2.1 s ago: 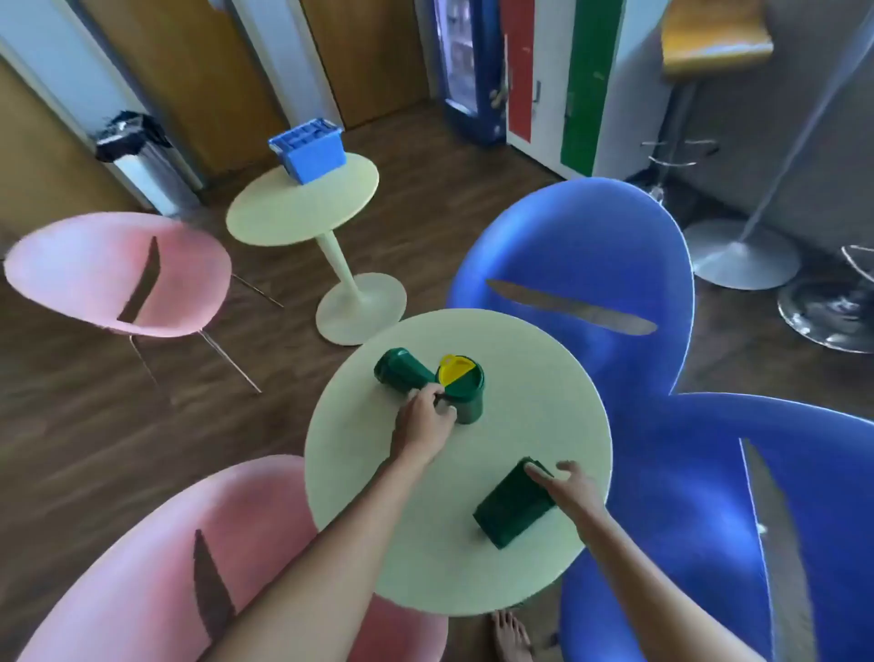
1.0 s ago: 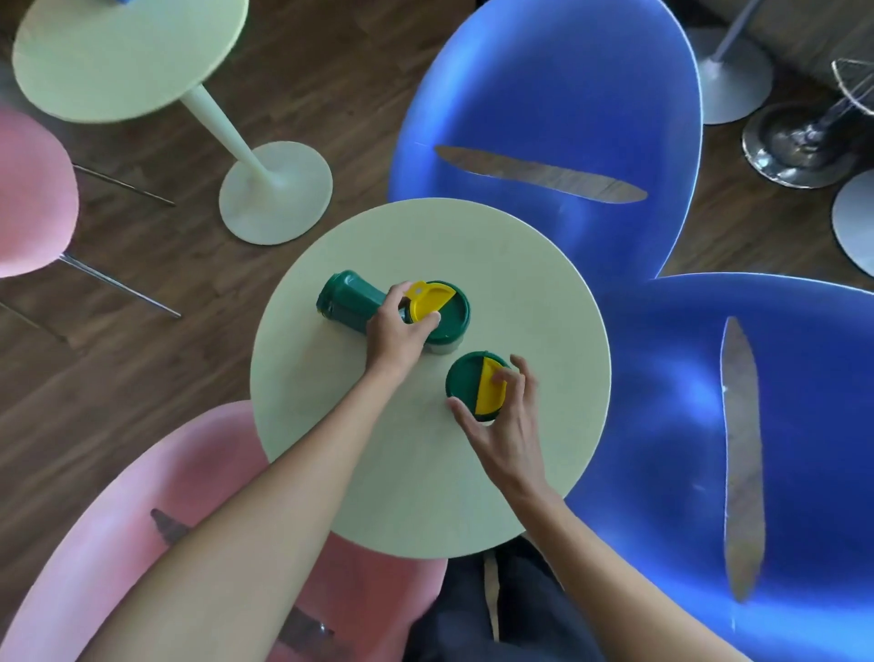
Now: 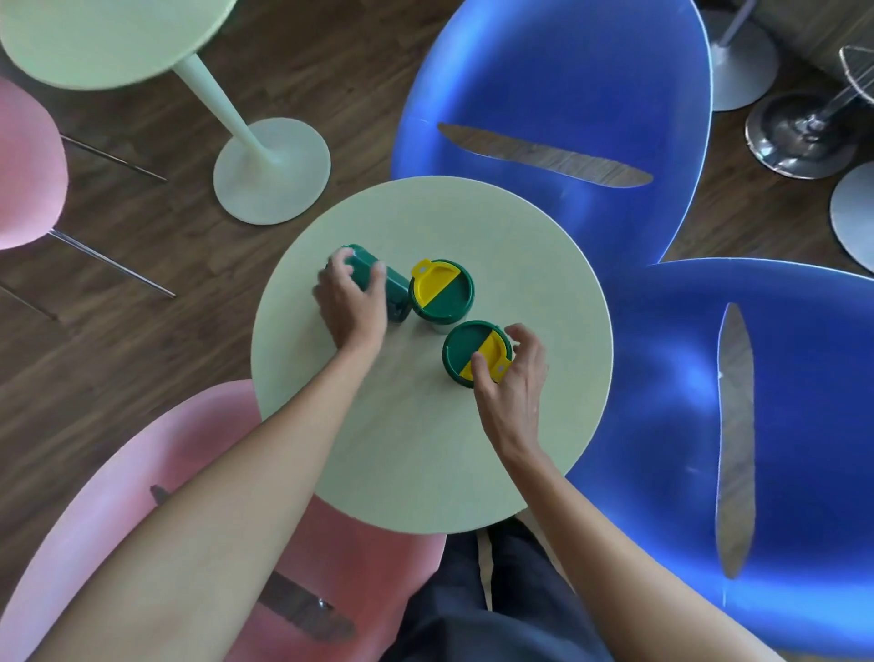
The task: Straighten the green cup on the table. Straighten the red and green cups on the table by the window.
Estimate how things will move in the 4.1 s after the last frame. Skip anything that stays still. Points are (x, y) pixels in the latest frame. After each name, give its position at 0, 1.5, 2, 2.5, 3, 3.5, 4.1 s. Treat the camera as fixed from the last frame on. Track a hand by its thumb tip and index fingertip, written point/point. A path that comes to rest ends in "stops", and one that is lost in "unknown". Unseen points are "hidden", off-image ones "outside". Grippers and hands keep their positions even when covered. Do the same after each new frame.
green cup with yellow lid flap: (377, 281) (390, 341) (396, 340) (396, 338) (396, 338) (396, 338) hidden
left hand: (378, 261)/(352, 256) (388, 339)/(363, 316) (395, 339)/(375, 312) (382, 332)/(362, 311) (491, 412)/(497, 401) outside outside
right hand: (478, 355)/(504, 332) (477, 357)/(494, 335) (467, 359)/(485, 338) (474, 348)/(494, 335) (621, 447)/(610, 425) outside outside

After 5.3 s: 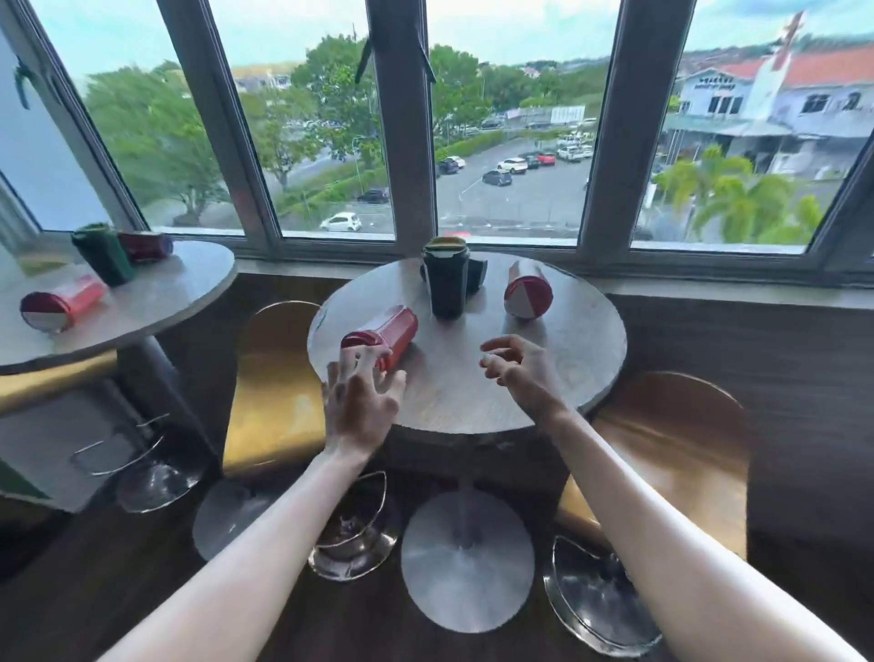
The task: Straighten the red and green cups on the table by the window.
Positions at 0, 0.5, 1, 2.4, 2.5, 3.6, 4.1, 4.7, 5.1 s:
red cup with white lid flap: (382, 338) (382, 338) (376, 344) (443, 308) stops
red cup with white lid flap: (527, 289) (527, 289) (527, 289) (527, 289) (527, 289) (517, 272) (491, 272) stops
left hand: (399, 374)/(389, 359) (413, 260)/(415, 252) (440, 252)/(444, 239) (441, 255)/(443, 249) (441, 255)/(442, 249) (438, 251)/(444, 244) stops
right hand: (486, 361)/(481, 354) (380, 329)/(387, 319) (383, 385)/(372, 318) (433, 317)/(457, 289) (433, 318)/(456, 288) (500, 278)/(534, 244) (480, 268)/(494, 236) (479, 269)/(484, 241) (473, 259)/(499, 235)

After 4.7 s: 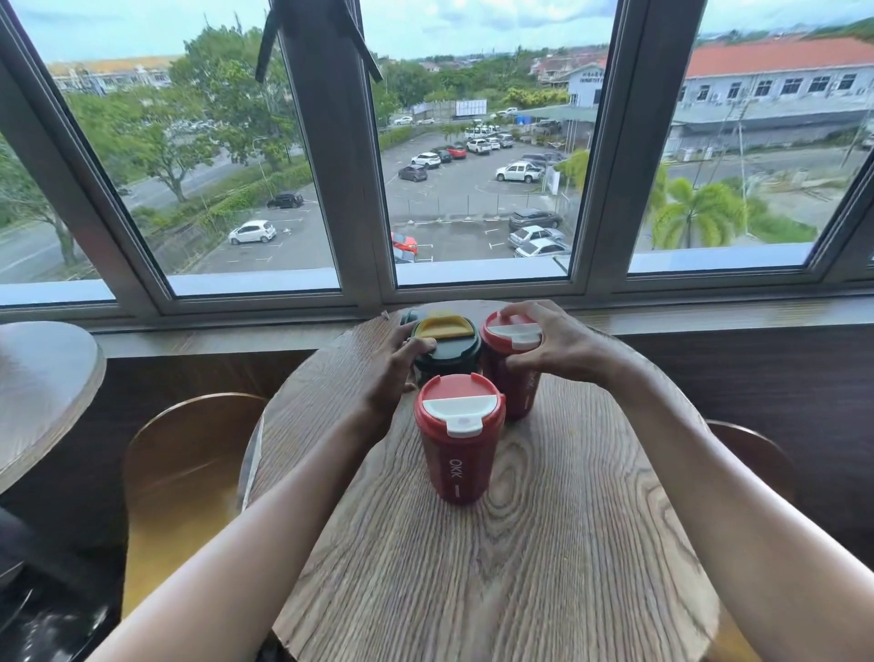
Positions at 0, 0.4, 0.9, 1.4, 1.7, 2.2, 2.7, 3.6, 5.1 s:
green cup with yellow lid flap: hidden hidden hidden hidden hidden hidden (415, 315) (472, 247) (550, 427)
right hand: (504, 367)/(497, 316) (493, 354)/(517, 305) (505, 354)/(515, 301) (508, 372)/(516, 302) (505, 368)/(521, 304) (512, 373)/(513, 303) (451, 293)/(450, 289) (470, 274)/(477, 234) (509, 466)/(567, 419)

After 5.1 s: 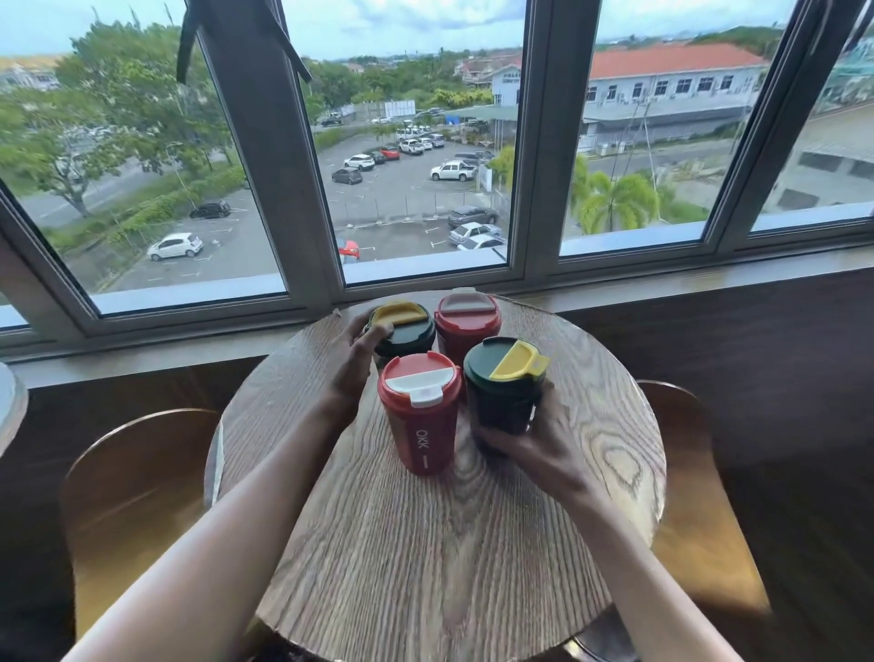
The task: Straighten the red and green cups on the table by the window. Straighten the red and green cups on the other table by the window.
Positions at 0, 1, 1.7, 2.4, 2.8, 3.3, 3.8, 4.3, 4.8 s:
left hand: (390, 327)/(393, 308) (377, 311)/(369, 303) outside outside outside outside outside outside outside
right hand: (470, 429)/(517, 384) (532, 365)/(542, 335) outside outside outside outside outside outside outside

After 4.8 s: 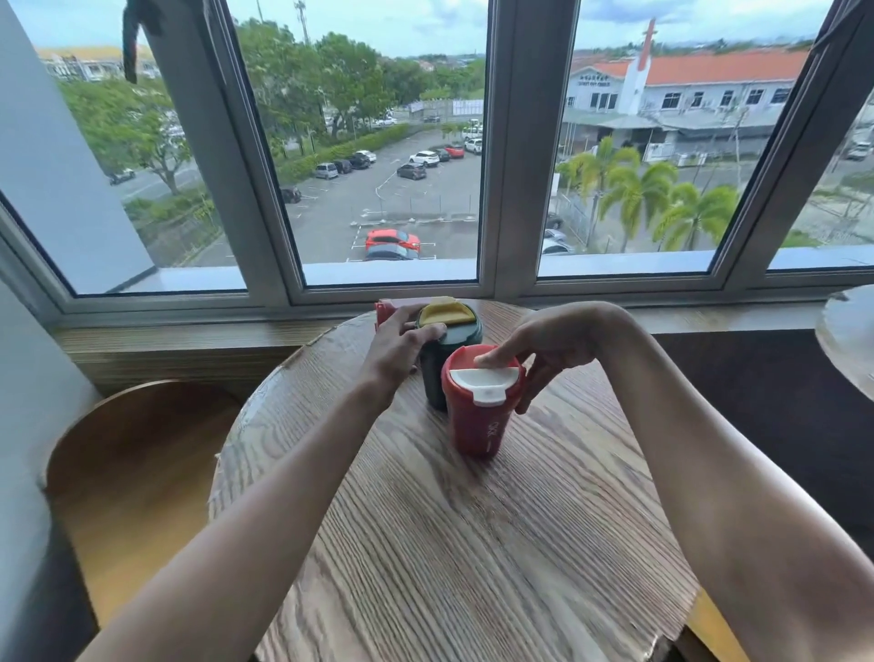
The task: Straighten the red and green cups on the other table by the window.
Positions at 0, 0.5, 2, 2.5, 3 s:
red cup with white lid flap: (385, 314) (402, 329) (407, 399) stops
left hand: (440, 327)/(437, 309) (388, 293)/(384, 295) (429, 410)/(383, 330) unknown
right hand: (482, 369)/(489, 386) (466, 317)/(481, 328) (507, 310)/(500, 319) unknown

